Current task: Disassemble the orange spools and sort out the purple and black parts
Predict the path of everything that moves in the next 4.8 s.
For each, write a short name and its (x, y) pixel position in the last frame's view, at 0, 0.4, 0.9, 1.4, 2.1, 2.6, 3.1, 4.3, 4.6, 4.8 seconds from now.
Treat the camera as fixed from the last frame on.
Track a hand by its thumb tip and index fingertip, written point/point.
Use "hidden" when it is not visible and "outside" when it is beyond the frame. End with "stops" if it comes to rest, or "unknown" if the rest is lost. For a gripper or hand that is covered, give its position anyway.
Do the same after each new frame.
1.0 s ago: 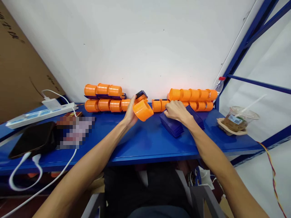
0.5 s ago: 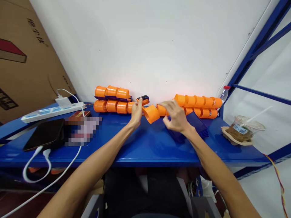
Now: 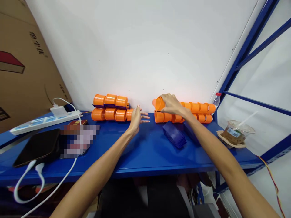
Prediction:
orange tape dispenser spool: (159, 104) (166, 104) (168, 106) stops
orange tape dispenser spool: (122, 101) (122, 101) (122, 101) (121, 101) (140, 103) (146, 120) (152, 126) (157, 126) (145, 120) (143, 117)
purple plastic plate: hidden hidden hidden hidden hidden hidden hidden hidden (164, 125) (173, 130)
left hand: (138, 104)/(142, 109) (139, 106)/(142, 109) (150, 112)/(150, 116) (153, 122)/(153, 124) (146, 110)/(149, 112) unknown
right hand: (161, 111)/(159, 103) (168, 109)/(167, 105) (165, 107)/(163, 99) (123, 108)/(123, 98) (142, 110)/(136, 94) (146, 126)/(140, 114) (156, 115)/(157, 120) (159, 115)/(159, 121) (164, 116)/(163, 118) (172, 118)/(171, 118)

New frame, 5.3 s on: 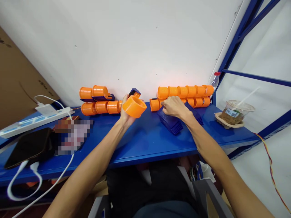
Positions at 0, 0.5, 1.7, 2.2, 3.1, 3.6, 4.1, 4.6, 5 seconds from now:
orange tape dispenser spool: (135, 106) (136, 107) (139, 96) (143, 105) (146, 105) stops
orange tape dispenser spool: (121, 106) (121, 106) hidden hidden (120, 106) (123, 95) (132, 108) (145, 114) (148, 115)
left hand: (127, 94)/(137, 98) (127, 94)/(138, 97) (120, 90)/(123, 93) (121, 91)/(123, 93) (95, 89)/(99, 90) unknown
right hand: (166, 107)/(165, 107) (167, 108)/(166, 109) (140, 103)/(142, 93) (145, 111)/(144, 102) (127, 112)/(122, 100) (134, 103)/(124, 92) (141, 104)/(137, 97) (148, 100)/(149, 105) (152, 100)/(151, 106)

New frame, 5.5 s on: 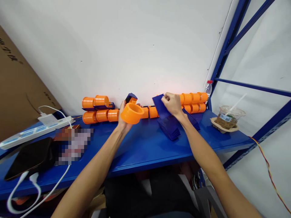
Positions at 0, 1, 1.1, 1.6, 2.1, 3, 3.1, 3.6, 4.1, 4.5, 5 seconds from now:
orange tape dispenser spool: (132, 113) (132, 112) (130, 111) (131, 109) (130, 110) (129, 111) (129, 111) (130, 111) (138, 115) (148, 99) (151, 101)
purple plastic plate: (161, 107) (175, 113) (161, 126) (154, 138) (154, 138) (151, 135) (151, 134) (166, 128) (169, 129) stops
left hand: (124, 100)/(136, 103) (123, 102)/(130, 104) (121, 102)/(128, 104) (120, 102)/(126, 103) (120, 101)/(128, 103) (120, 102)/(126, 105) (119, 102)/(125, 105) (120, 102)/(125, 104) (131, 101)/(131, 108) (123, 102)/(127, 105) (127, 105)/(130, 106)
right hand: (162, 99)/(162, 104) (179, 103)/(177, 106) (164, 114)/(165, 116) (165, 121)/(166, 120) (169, 133)/(170, 128) (146, 146)/(149, 140) (148, 145)/(150, 142) (165, 137)/(164, 136) (144, 128)/(135, 113) (148, 105)/(148, 98) (151, 106)/(151, 99)

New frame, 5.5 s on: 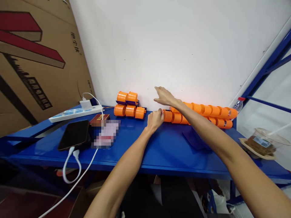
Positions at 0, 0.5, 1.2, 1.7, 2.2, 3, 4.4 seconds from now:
orange tape dispenser spool: (132, 97) (131, 95) (164, 110) (161, 117) (170, 123) (160, 112) hidden
purple plastic plate: hidden hidden hidden hidden hidden (183, 122) (191, 137)
left hand: (161, 112)/(161, 113) (165, 115)/(165, 116) (154, 95)/(163, 103) (159, 99)/(165, 106) (170, 104)/(168, 112) (154, 101)/(161, 107) unknown
right hand: (156, 99)/(155, 90) (132, 101)/(131, 94) (167, 118)/(162, 102) (175, 110)/(170, 111) (172, 112)/(171, 117) (188, 113)/(185, 117) (189, 119)/(188, 122)

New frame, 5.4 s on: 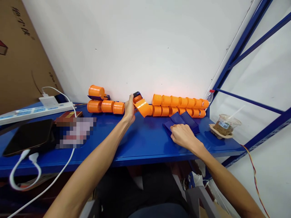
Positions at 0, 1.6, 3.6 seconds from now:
orange tape dispenser spool: (143, 107) (136, 105) hidden
orange tape dispenser spool: (119, 108) (119, 108) (135, 111)
left hand: (132, 94)/(138, 97) (117, 91)/(120, 95) (134, 89)/(134, 97)
right hand: (174, 132)/(173, 133) (136, 109)/(137, 101) (141, 115)/(131, 105)

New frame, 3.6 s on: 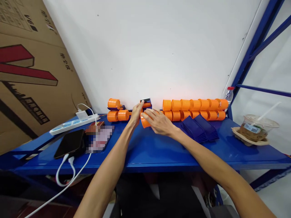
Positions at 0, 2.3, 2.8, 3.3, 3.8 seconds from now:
orange tape dispenser spool: (146, 118) hidden (152, 118) (147, 104) (157, 102)
right hand: (151, 122)/(141, 113) (182, 122)/(182, 122) (171, 117)/(168, 112) (149, 114)/(147, 104) (157, 108)/(158, 103)

